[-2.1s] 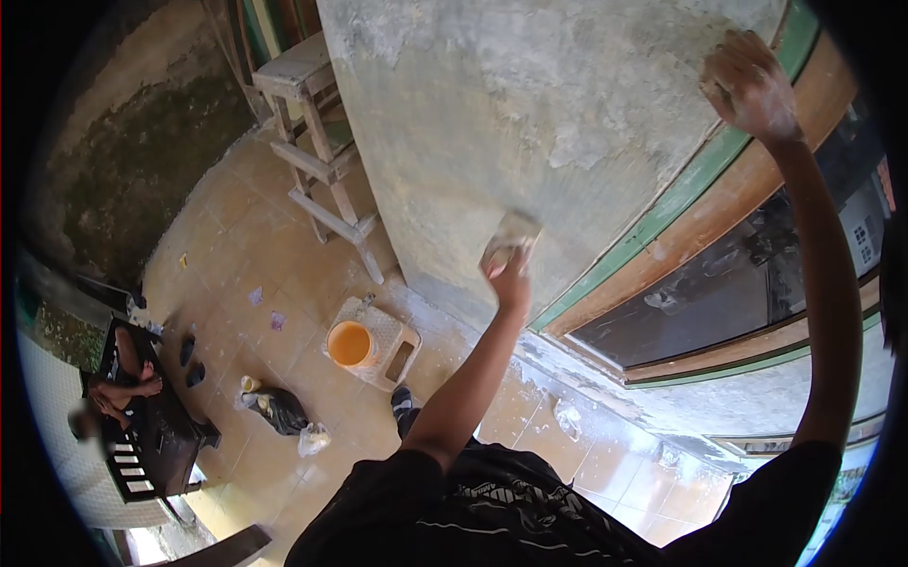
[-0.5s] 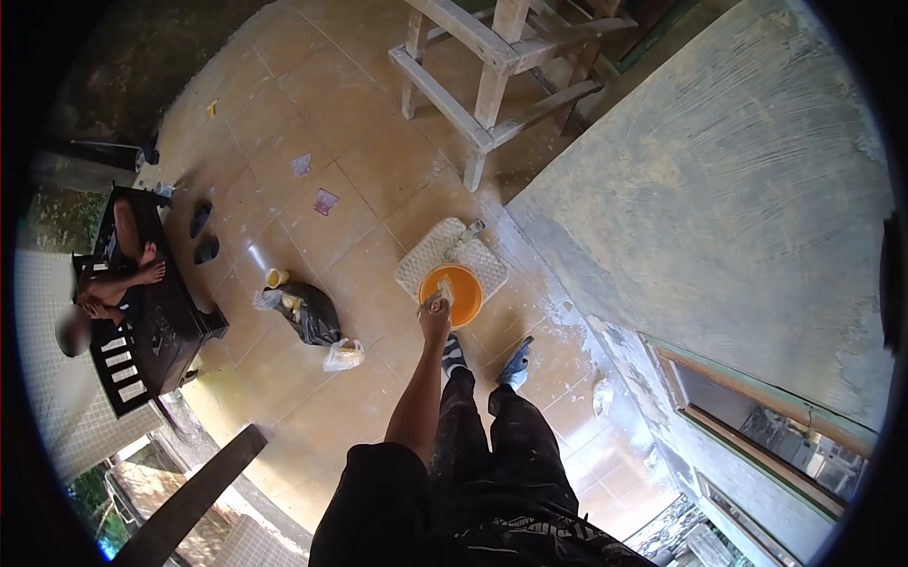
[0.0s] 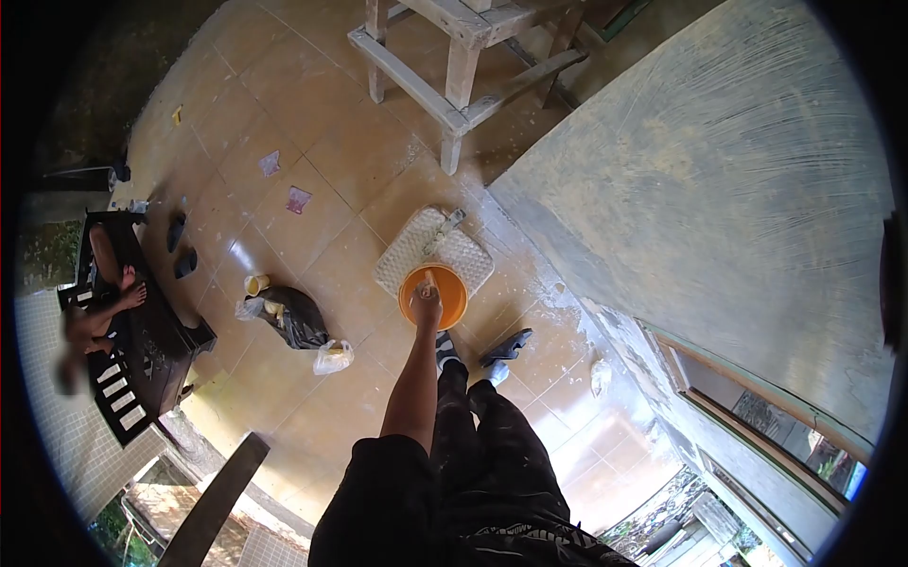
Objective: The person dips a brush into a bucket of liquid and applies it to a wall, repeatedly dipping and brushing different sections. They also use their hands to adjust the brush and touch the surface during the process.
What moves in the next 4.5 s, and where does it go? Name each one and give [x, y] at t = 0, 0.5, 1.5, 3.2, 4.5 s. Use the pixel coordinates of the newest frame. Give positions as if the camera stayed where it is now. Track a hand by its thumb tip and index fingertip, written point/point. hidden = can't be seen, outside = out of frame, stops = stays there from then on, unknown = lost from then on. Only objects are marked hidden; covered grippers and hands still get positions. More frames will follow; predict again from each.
wide paintbrush with red-tipped handle: [427, 288] [431, 301] [432, 298] [394, 272] hidden
left hand: [435, 287]/[422, 288] [420, 309]/[419, 300] [415, 307]/[413, 302] [355, 295]/[372, 276] unknown

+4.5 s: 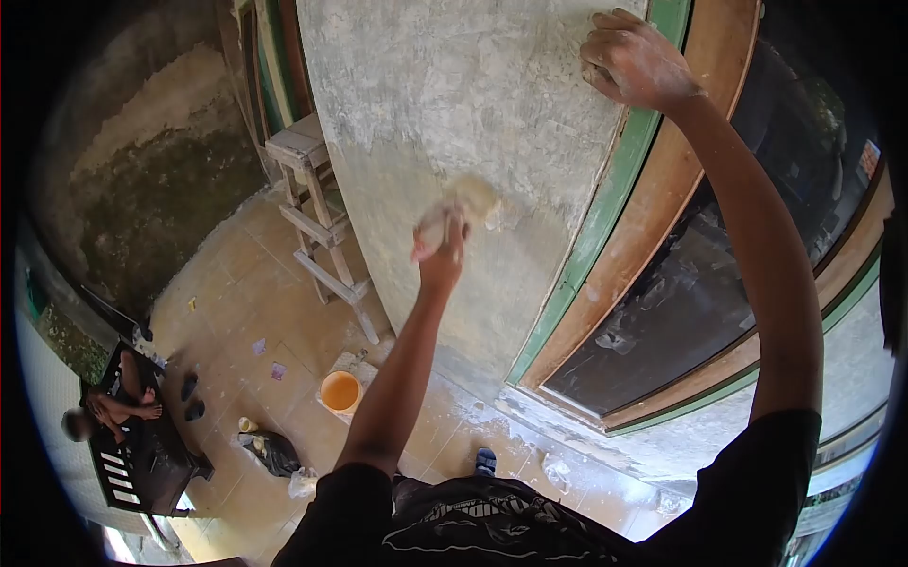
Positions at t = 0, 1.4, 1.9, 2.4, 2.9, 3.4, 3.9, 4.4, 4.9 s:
wide paintbrush with red-tipped handle: [457, 213] [492, 205] [499, 160] [502, 162] [508, 215] [481, 280] [484, 286] [444, 187] [417, 177]
left hand: [455, 216]/[460, 214] [491, 229]/[494, 222] [506, 181]/[508, 157] [510, 193]/[508, 177] [518, 225]/[514, 214] [488, 276]/[485, 271] [487, 299]/[479, 284] [444, 202]/[445, 197] [422, 187]/[427, 178]
right hand: [595, 69]/[599, 60] [596, 70]/[609, 62] [594, 71]/[611, 61] [593, 72]/[610, 64] [598, 74]/[613, 65] [597, 71]/[615, 66] [598, 69]/[618, 62] [602, 66]/[605, 56] [608, 65]/[600, 47]

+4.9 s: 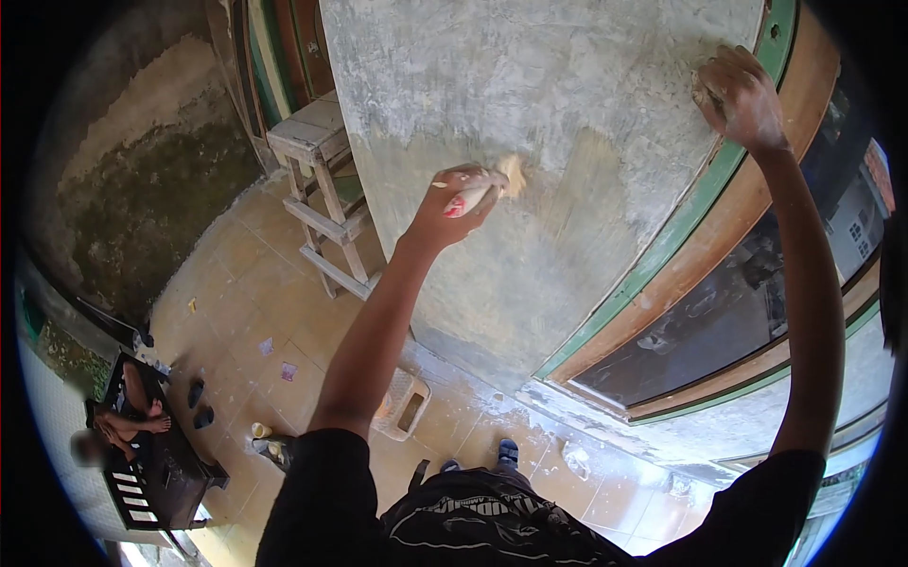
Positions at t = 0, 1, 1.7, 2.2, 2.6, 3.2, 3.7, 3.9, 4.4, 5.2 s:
wide paintbrush with red-tipped handle: [490, 186] [482, 198] [477, 174] [465, 140] [505, 198] [537, 197] [560, 207] [527, 191] [508, 175] [495, 282]
left hand: [496, 197]/[501, 187] [482, 204]/[484, 199] [477, 199]/[482, 191] [476, 155]/[482, 146] [510, 200]/[516, 194] [540, 215]/[548, 217] [564, 232]/[570, 232] [533, 211]/[538, 204] [519, 189]/[519, 186] [503, 278]/[503, 274]
right hand: [709, 92]/[706, 73] [706, 81]/[711, 75] [708, 80]/[717, 78] [711, 82]/[715, 75] [710, 84]/[714, 73] [709, 84]/[711, 72] [706, 79]/[709, 69] [706, 82]/[717, 79] [712, 88]/[731, 95] [712, 90]/[732, 94]

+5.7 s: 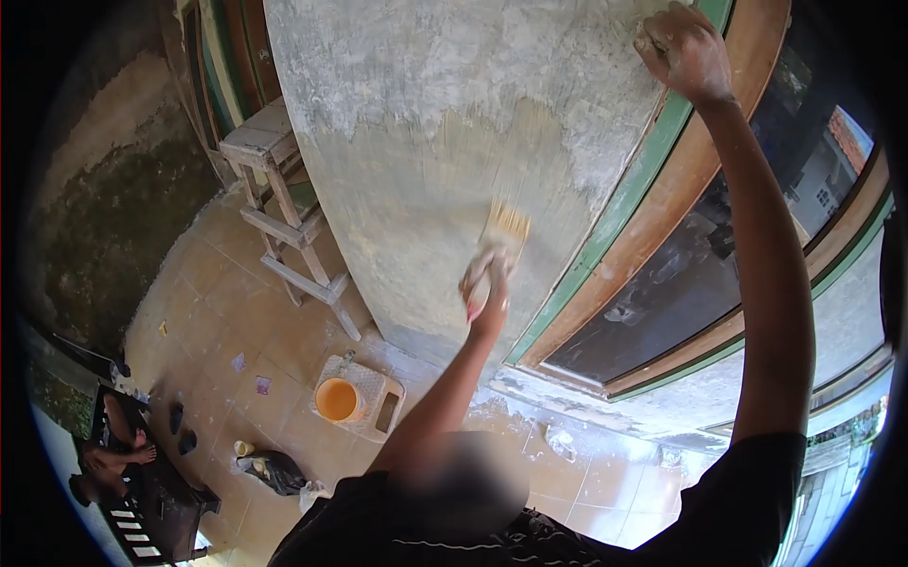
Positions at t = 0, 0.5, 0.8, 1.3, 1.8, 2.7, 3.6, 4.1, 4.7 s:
wide paintbrush with red-tipped handle: [498, 248] [554, 190] [442, 257] [416, 256] [437, 281] [465, 132] [302, 453] [291, 414] [326, 393]
left hand: [505, 263]/[502, 257] [561, 207]/[561, 196] [451, 253]/[446, 248] [418, 246]/[420, 250] [440, 267]/[438, 257] [453, 152]/[471, 141] [290, 458]/[291, 452] [284, 413]/[287, 412] [327, 390]/[324, 393]
right hand: [647, 43]/[655, 36] [646, 37]/[651, 28] [646, 37]/[652, 31] [645, 33]/[655, 32] [645, 31]/[656, 31] [654, 41]/[663, 39] [677, 39]/[674, 24] [387, 403]/[399, 404] [360, 391]/[358, 382]

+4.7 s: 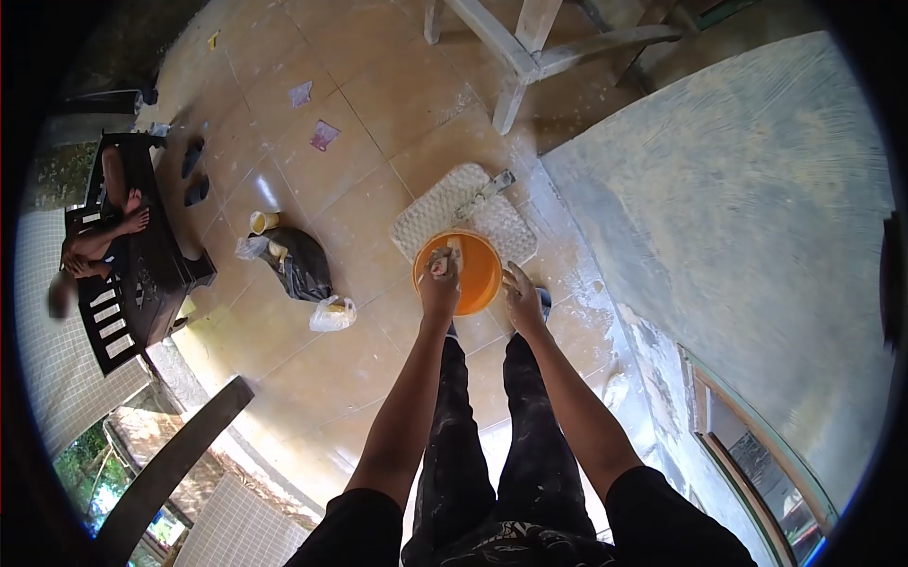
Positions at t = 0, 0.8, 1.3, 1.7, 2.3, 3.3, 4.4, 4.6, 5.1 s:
wide paintbrush with red-tipped handle: [445, 261] [463, 275] [451, 279] [364, 319] hidden hidden hidden hidden hidden
left hand: [451, 260]/[440, 256] [447, 274]/[449, 271] [446, 278]/[443, 275] [336, 324]/[352, 307] unknown
right hand: [510, 289]/[511, 263] [510, 294]/[507, 269] [541, 308]/[541, 291] [595, 388]/[599, 366] unknown

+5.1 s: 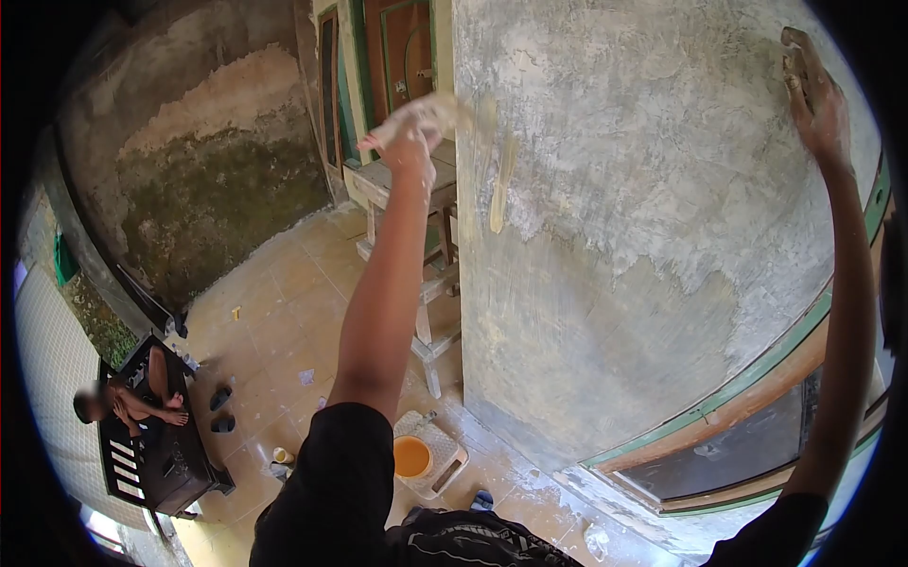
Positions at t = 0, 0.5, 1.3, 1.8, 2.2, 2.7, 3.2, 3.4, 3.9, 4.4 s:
wide paintbrush with red-tipped handle: [421, 120] [433, 229] [450, 145] [457, 190] [460, 221] [460, 129] [489, 140] [503, 188] [487, 208] [491, 157]
left hand: [417, 114]/[410, 114] [432, 216]/[431, 215] [439, 158]/[439, 154] [453, 182]/[452, 182] [460, 230]/[457, 225] [457, 156]/[453, 151] [493, 160]/[487, 153] [507, 206]/[505, 197] [496, 223]/[494, 220] [489, 165]/[484, 151]

